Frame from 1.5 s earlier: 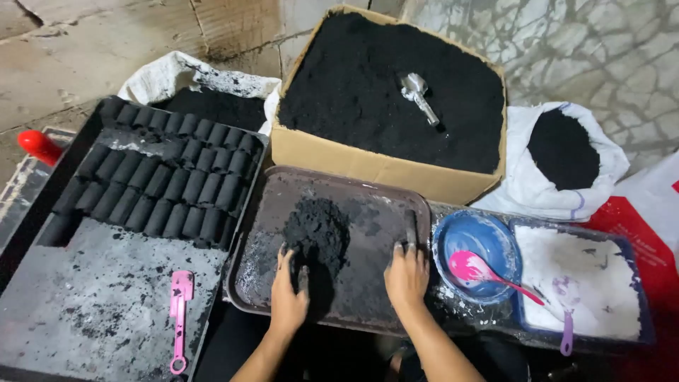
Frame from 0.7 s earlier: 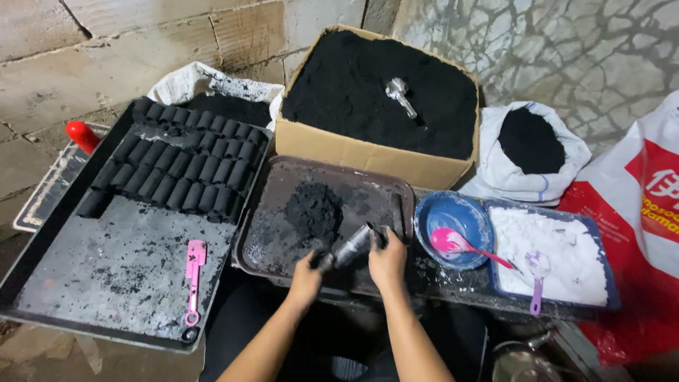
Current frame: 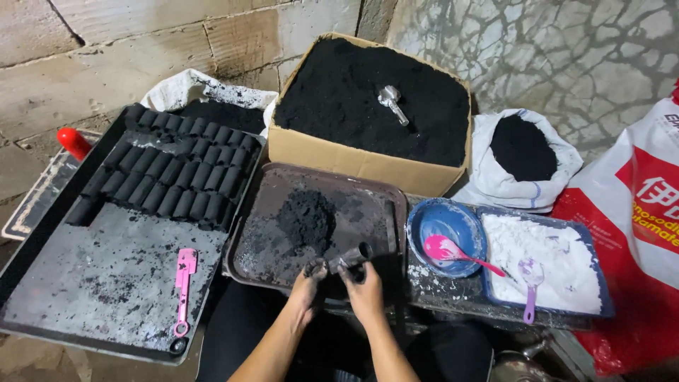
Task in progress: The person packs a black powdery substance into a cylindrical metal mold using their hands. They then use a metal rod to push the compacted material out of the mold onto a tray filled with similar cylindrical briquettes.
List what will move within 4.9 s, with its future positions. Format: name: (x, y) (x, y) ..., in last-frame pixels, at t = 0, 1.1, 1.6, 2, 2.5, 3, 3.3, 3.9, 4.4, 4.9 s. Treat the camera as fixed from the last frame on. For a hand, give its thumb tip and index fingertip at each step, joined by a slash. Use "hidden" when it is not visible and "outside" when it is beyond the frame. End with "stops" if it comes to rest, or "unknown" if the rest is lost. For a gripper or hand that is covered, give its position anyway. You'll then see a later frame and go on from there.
cylindrical metal mold: (349, 259) (361, 230) (358, 225) (358, 226) (360, 222) stops
left hand: (326, 266)/(325, 262) (308, 238)/(309, 216) (305, 219)/(314, 207) (306, 224)/(315, 212) (304, 227)/(317, 217) (300, 225)/(309, 215) (301, 222)/(311, 212) (315, 237)/(324, 218) (304, 228)/(316, 219) (328, 218)/(340, 208)
right hand: (340, 268)/(347, 262) (350, 238)/(360, 225) (351, 232)/(358, 221) (350, 234)/(358, 227) (345, 227)/(369, 210) (348, 224)/(359, 221) (347, 229)/(357, 226) (348, 226)/(362, 223) stops

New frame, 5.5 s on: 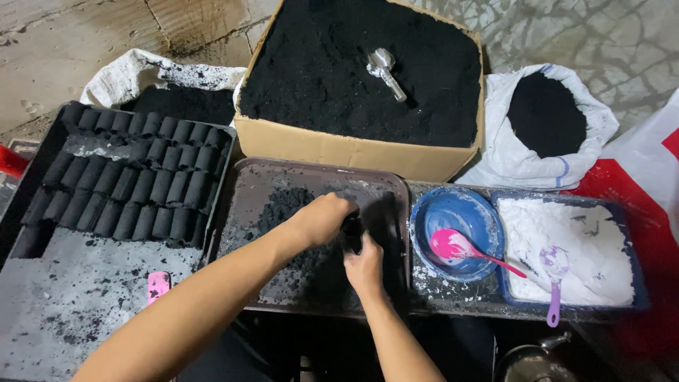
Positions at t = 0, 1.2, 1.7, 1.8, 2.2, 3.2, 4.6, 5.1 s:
left hand: (339, 216)/(344, 218) (343, 221)/(349, 222) (347, 219)/(348, 222) (346, 219)/(346, 223) (345, 222)/(342, 224) (290, 235)/(298, 222) (343, 220)/(349, 219) (343, 225)/(344, 225)

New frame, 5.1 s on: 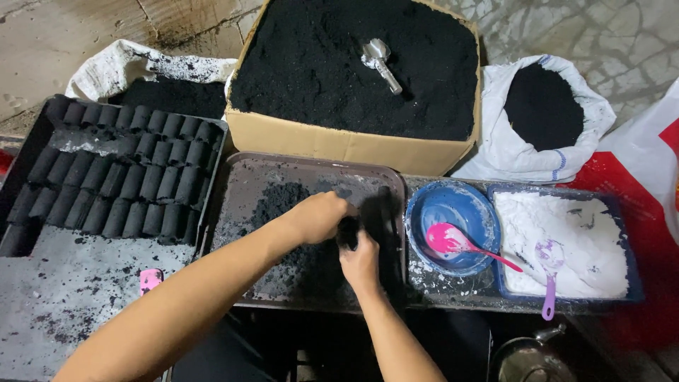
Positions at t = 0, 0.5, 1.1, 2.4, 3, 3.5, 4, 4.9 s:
left hand: (338, 220)/(338, 221) (299, 221)/(297, 190) (289, 228)/(300, 218) (339, 212)/(350, 209) (339, 214)/(351, 213) (322, 208)/(325, 206) (285, 232)/(296, 215) (321, 210)/(334, 208)

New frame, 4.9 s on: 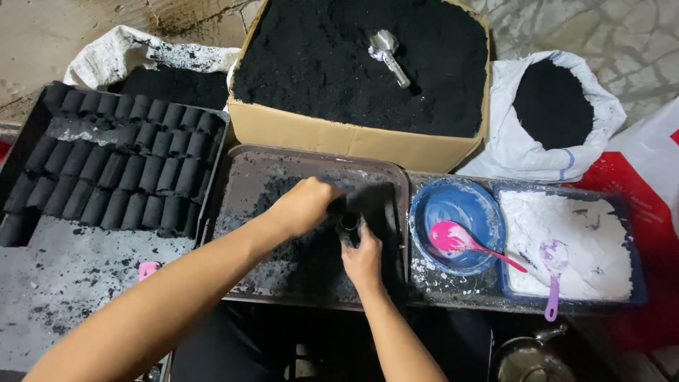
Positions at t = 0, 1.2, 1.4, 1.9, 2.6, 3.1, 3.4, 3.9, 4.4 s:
left hand: (324, 206)/(336, 203) (346, 211)/(349, 212) (345, 213)/(349, 214) (332, 213)/(341, 209) (283, 250)/(288, 232) (302, 231)/(315, 222) (329, 219)/(333, 213) (339, 208)/(350, 204) (343, 210)/(346, 209)

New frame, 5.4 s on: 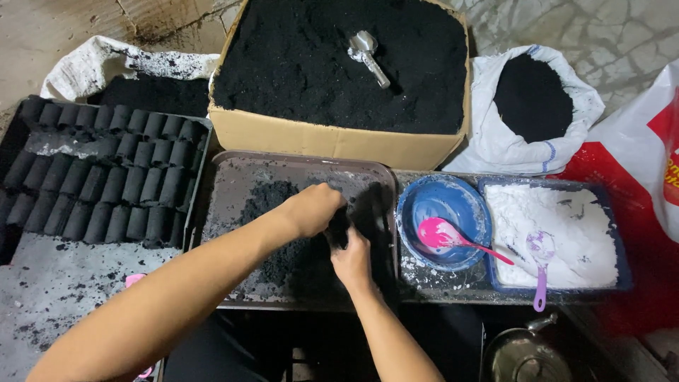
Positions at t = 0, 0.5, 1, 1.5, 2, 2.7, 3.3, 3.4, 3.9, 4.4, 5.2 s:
left hand: (326, 214)/(331, 212) (327, 212)/(332, 210) (301, 238)/(323, 202) (323, 245)/(327, 217) (327, 242)/(328, 220) (321, 247)/(325, 225) (321, 248)/(326, 220) (324, 247)/(327, 219) (321, 250)/(320, 211) (285, 248)/(298, 227) (320, 226)/(331, 216)
right hand: (330, 232)/(338, 230) (332, 235)/(339, 231) (327, 233)/(340, 233) (326, 231)/(335, 226) (336, 218)/(341, 212) (342, 220)/(345, 214) (331, 224)/(339, 212) (327, 224)/(334, 222) (326, 239)/(333, 219) (330, 242)/(337, 226) (335, 237)/(339, 227)

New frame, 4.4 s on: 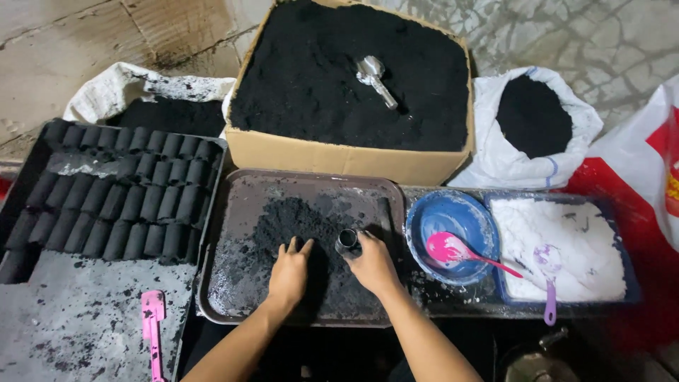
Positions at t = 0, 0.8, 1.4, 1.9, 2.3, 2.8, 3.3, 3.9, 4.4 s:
left hand: (297, 263)/(309, 243) (333, 242)/(344, 232) (339, 237)/(342, 233) (338, 232)/(341, 229) (341, 227)/(350, 227) (314, 241)/(322, 215) (306, 268)/(319, 252) (325, 249)/(332, 245) (332, 237)/(336, 234)

